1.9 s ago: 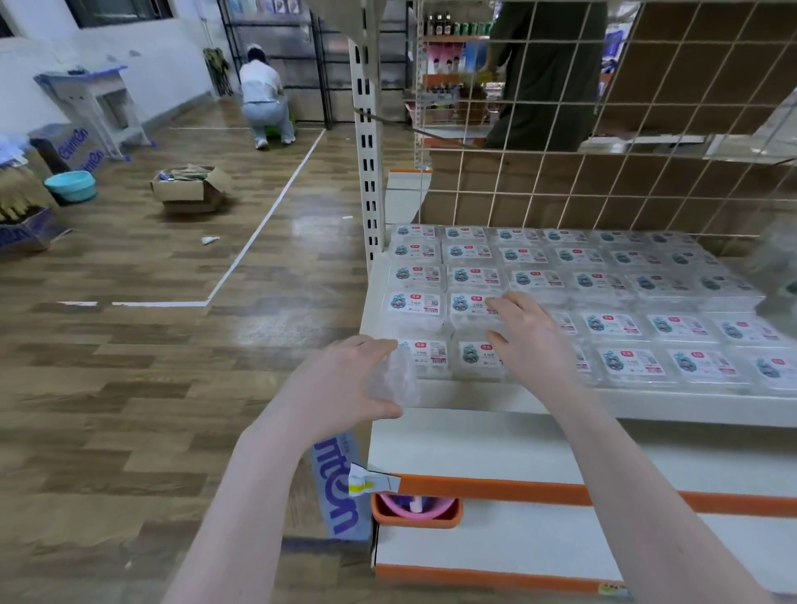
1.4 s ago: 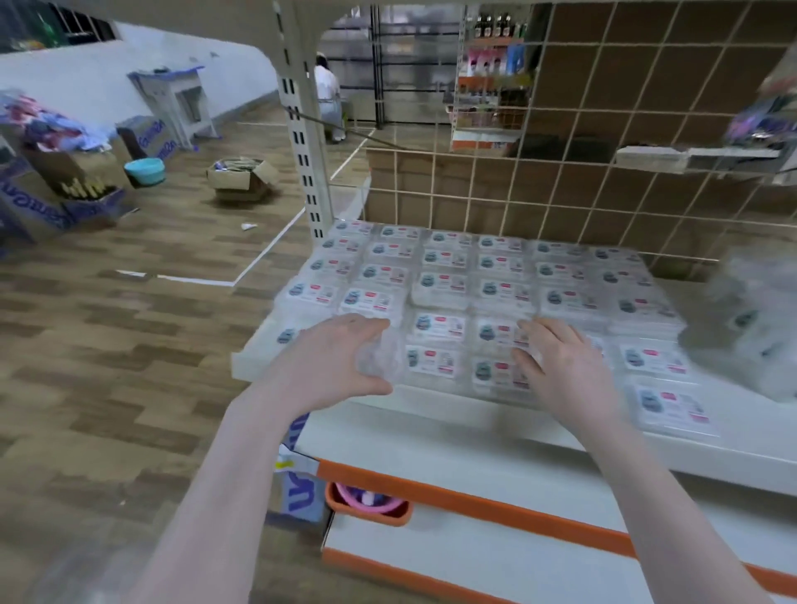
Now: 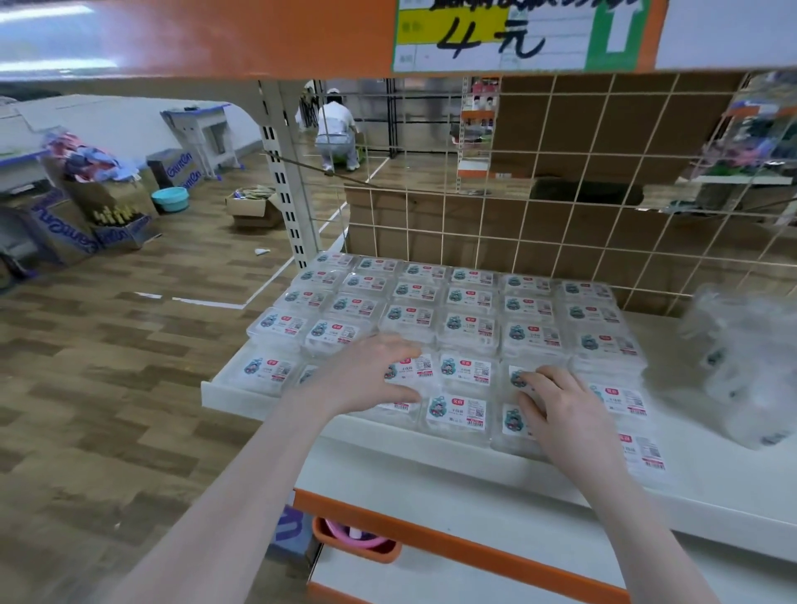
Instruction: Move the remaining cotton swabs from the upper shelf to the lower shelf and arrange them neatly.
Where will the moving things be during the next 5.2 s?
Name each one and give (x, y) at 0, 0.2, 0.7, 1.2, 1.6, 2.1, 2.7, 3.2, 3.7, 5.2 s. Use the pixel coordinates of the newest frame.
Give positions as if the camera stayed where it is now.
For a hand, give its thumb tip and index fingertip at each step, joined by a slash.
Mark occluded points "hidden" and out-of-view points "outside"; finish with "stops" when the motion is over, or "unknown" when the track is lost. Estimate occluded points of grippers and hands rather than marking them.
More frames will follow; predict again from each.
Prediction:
clear cotton swab box: (407, 369) (407, 369) (408, 352) (405, 355) (405, 355) hidden hidden hidden hidden hidden
left hand: (421, 389)/(426, 342) (411, 387)/(424, 343) (397, 362)/(418, 330) (391, 356)/(412, 327) (420, 373)/(433, 339) outside unknown
right hand: (523, 401)/(526, 386) (522, 399)/(524, 384) (523, 402)/(526, 387) (537, 410)/(538, 394) (605, 481)/(627, 467) outside unknown

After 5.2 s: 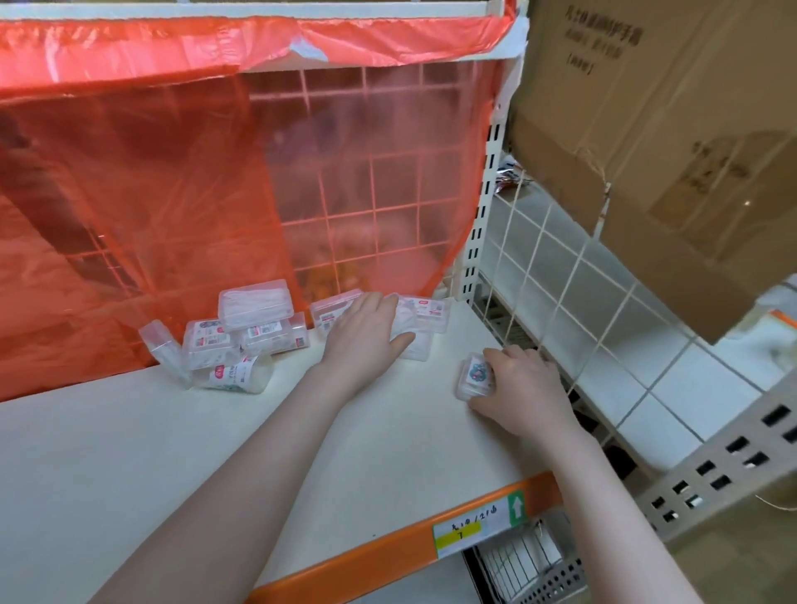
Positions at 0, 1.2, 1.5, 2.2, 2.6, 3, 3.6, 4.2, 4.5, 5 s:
clear cotton swab box: (396, 318) (397, 352) (346, 393) outside outside hidden hidden hidden hidden hidden
clear cotton swab box: (476, 376) (489, 393) (451, 396) outside outside hidden hidden hidden hidden hidden
left hand: (412, 327)/(394, 291) (396, 370)/(380, 334) (357, 419)/(333, 368) outside unknown
right hand: (471, 386)/(480, 357) (496, 401)/(503, 382) (456, 401)/(463, 379) outside/(99, 550) outside unknown

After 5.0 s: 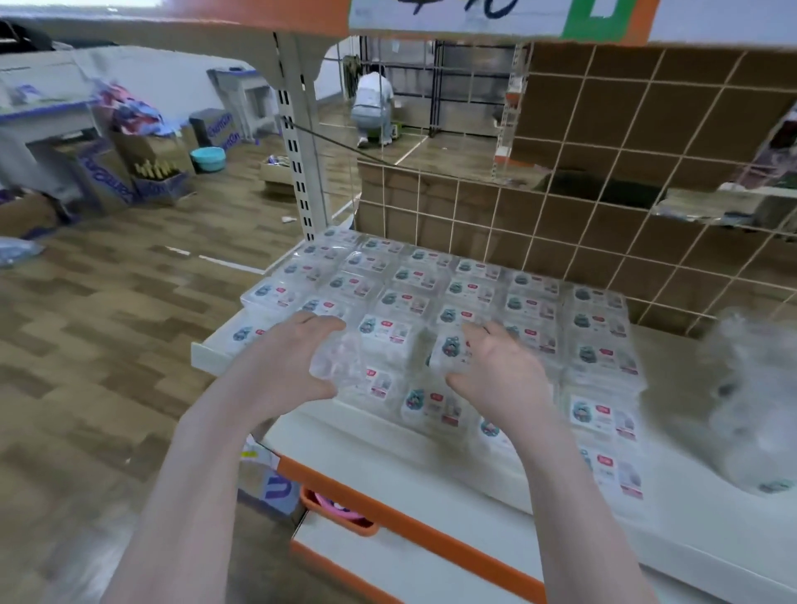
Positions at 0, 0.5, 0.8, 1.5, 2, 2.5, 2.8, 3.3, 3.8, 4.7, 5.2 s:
clear cotton swab box: (336, 357) (356, 335) (359, 334) (370, 355) (490, 401) (525, 424) (524, 407) (521, 391) (517, 387) (507, 374) (507, 374)
left hand: (338, 381)/(350, 312) (348, 353)/(366, 293) (345, 350)/(366, 292) (335, 375)/(370, 309) (484, 431)/(519, 357) (554, 470)/(570, 390) (557, 445)/(565, 393) (553, 401)/(560, 355) (541, 410)/(554, 367) (532, 399)/(536, 358) (633, 457)/(638, 413)
right hand: (455, 363)/(460, 326) (438, 376)/(439, 321) (457, 376)/(463, 338) (488, 401)/(510, 370) (631, 467)/(651, 436) (668, 477)/(673, 466) (665, 500)/(670, 474) (672, 502)/(670, 478) (669, 497)/(671, 482) (680, 503)/(685, 493) outside

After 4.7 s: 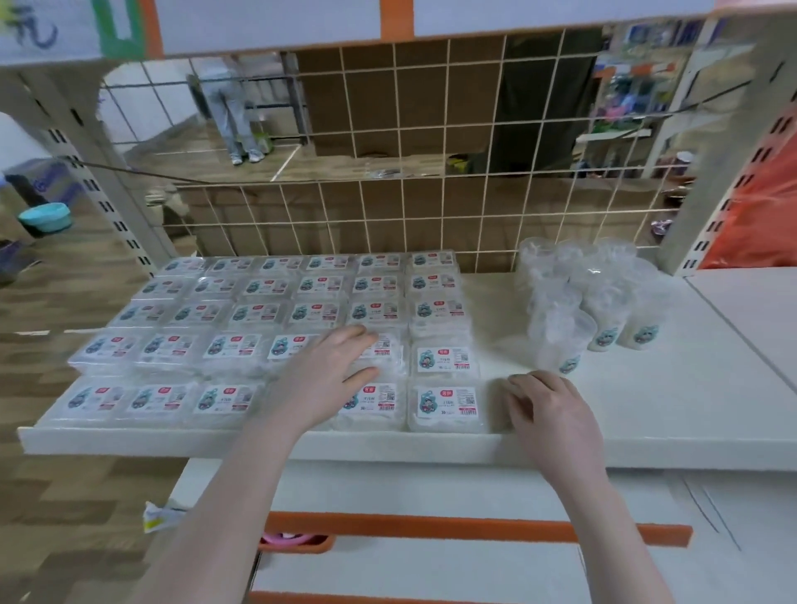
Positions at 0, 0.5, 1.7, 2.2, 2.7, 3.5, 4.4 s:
left hand: (379, 362)/(380, 326) (452, 382)/(455, 346) outside outside outside outside outside
right hand: (517, 406)/(515, 396) (630, 504)/(650, 485) outside outside outside outside outside

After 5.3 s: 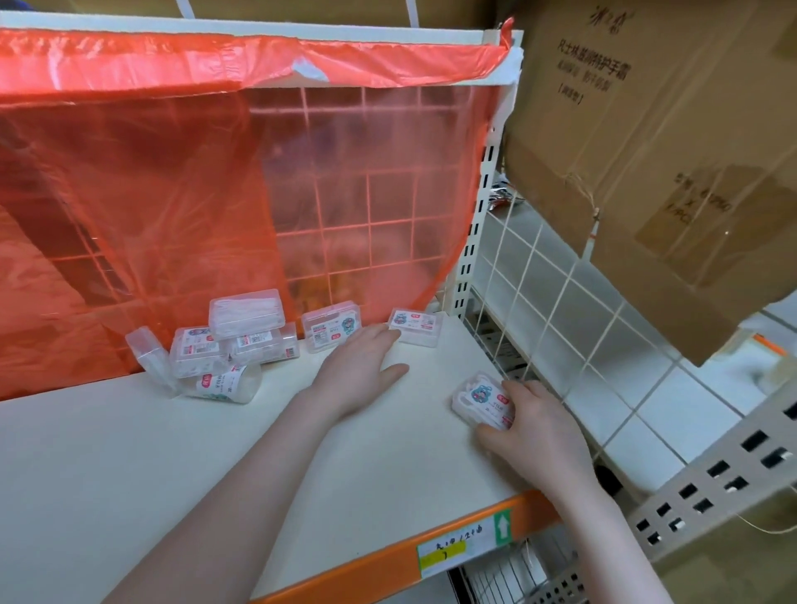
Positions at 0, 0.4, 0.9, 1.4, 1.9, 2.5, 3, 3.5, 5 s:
clear cotton swab box: (483, 403) (506, 408) (495, 394) (477, 414) (289, 480) outside hidden hidden outside
clear cotton swab box: (416, 326) (425, 328) (410, 363) (379, 391) (114, 542) hidden hidden hidden hidden
left hand: (407, 360)/(400, 322) (428, 343)/(424, 308) (423, 379)/(419, 324) (392, 408)/(385, 361) (147, 557)/(138, 462) unknown
right hand: (479, 422)/(495, 384) (503, 424)/(519, 385) (493, 410)/(506, 369) (471, 433)/(478, 382) (289, 512)/(274, 435) outside unknown

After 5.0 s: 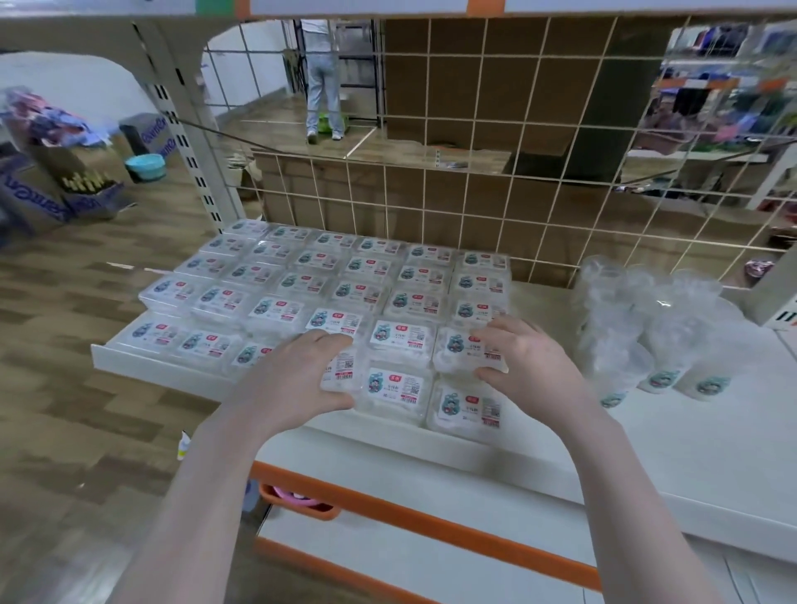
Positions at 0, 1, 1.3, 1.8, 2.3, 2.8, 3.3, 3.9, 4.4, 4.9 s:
clear cotton swab box: (470, 350) (487, 350) (487, 350) (487, 350) (487, 350) (487, 350) (487, 350) hidden hidden hidden
clear cotton swab box: (339, 370) (213, 376) (80, 335) (26, 297) (58, 306) (24, 304) (24, 304) hidden hidden hidden
left hand: (361, 391)/(358, 324) (264, 397)/(259, 327) (176, 362)/(186, 298) (152, 335)/(171, 278) (159, 356)/(173, 314) (150, 342)/(177, 315) (203, 336)/(207, 310) (589, 575)/(579, 452) outside outside
right hand: (475, 361)/(466, 324) (404, 356)/(406, 333) (332, 343)/(333, 321) (282, 331)/(290, 310) (283, 334)/(288, 311) (278, 333)/(286, 309) (341, 382)/(367, 360) outside unknown

